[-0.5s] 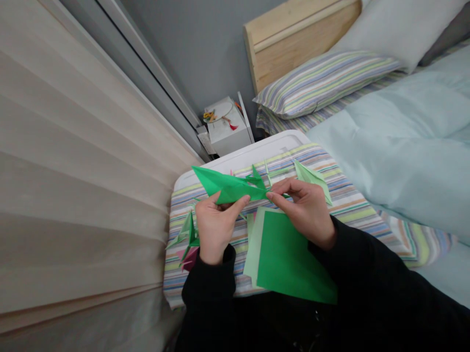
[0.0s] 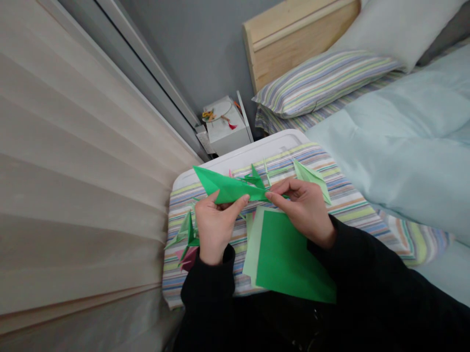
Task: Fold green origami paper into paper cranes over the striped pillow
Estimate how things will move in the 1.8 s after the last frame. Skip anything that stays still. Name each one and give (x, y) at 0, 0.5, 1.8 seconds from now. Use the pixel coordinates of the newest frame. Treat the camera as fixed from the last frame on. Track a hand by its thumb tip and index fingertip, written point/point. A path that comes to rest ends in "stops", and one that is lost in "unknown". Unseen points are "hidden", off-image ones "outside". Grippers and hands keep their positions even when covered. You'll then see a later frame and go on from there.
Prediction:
partly folded green origami paper: (230, 187) (230, 186) (210, 185)
left hand: (250, 196)/(242, 195) (252, 191)/(203, 168) (242, 187)/(239, 198)
right hand: (266, 194)/(273, 199) (263, 195)/(266, 197) (277, 180)/(278, 194)

